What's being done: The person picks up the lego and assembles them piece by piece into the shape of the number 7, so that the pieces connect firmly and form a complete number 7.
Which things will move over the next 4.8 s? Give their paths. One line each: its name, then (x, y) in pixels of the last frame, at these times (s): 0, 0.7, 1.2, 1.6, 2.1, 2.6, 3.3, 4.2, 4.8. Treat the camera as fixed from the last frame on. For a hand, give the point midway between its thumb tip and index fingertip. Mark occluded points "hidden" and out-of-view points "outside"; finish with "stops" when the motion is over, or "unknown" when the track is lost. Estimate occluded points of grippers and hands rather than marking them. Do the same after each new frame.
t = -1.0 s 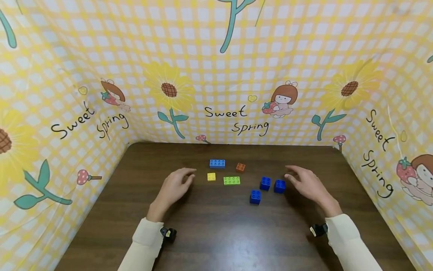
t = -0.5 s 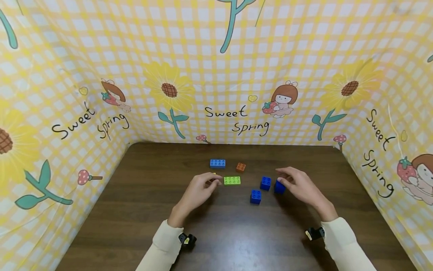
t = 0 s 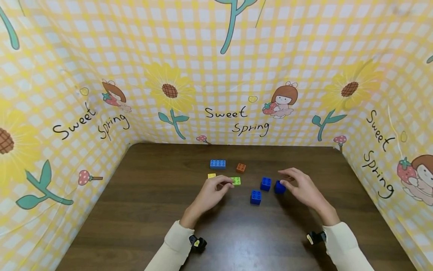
dark blue square brick: (256, 197) (256, 197) (255, 197) (248, 197) (238, 198) stops
dark blue square brick: (280, 187) (280, 187) (280, 187) (280, 187) (280, 187) (280, 188) (279, 186) (268, 184) (261, 183)
left hand: (226, 183) (245, 192) (250, 197) (243, 196) (232, 197) stops
right hand: (271, 176) (274, 181) (270, 183) (270, 185) (270, 186) (269, 186) (269, 184) (257, 184) (250, 183)

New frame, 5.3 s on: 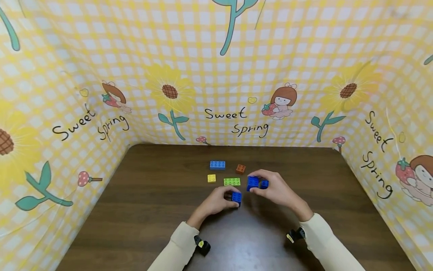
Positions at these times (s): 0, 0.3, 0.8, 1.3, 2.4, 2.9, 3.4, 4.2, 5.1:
dark blue square brick: (253, 183) (248, 183) (243, 184) (240, 186) (237, 192) stops
right hand: (241, 183) (236, 183) (232, 184) (229, 186) (227, 191) stops

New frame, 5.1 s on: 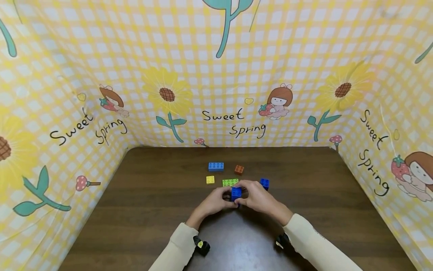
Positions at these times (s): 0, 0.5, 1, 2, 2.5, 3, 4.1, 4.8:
dark blue square brick: (265, 184) (265, 184) (265, 184) (265, 184) (264, 184) (264, 184) (259, 180) (249, 182)
right hand: (227, 193) (229, 192) (232, 192) (256, 179) (254, 184) (254, 183) (249, 180) (238, 181)

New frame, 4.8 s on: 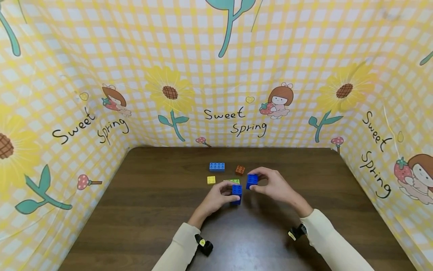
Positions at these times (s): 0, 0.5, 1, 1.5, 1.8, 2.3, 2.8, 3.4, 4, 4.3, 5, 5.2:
dark blue square brick: (252, 181) (248, 181) (245, 181) (242, 181) (240, 183) stops
right hand: (241, 180) (237, 181) (234, 181) (231, 181) (229, 182) (228, 184) stops

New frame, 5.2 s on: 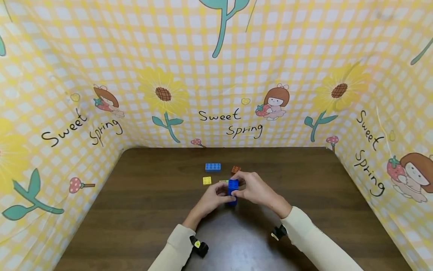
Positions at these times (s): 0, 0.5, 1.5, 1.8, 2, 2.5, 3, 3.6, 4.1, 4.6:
right hand: (223, 187) (224, 185) (226, 187) (226, 187) (228, 187) (227, 179) (224, 182) (225, 182) (225, 183) (226, 178)

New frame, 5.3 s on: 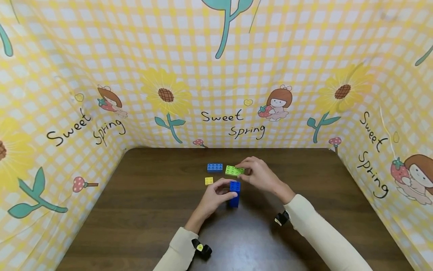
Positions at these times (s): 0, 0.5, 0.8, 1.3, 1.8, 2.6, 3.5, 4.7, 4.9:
lime green long brick: (235, 171) (233, 171) (232, 173) (230, 178) (230, 181) stops
right hand: (229, 172) (228, 172) (227, 174) (225, 178) (225, 181) stops

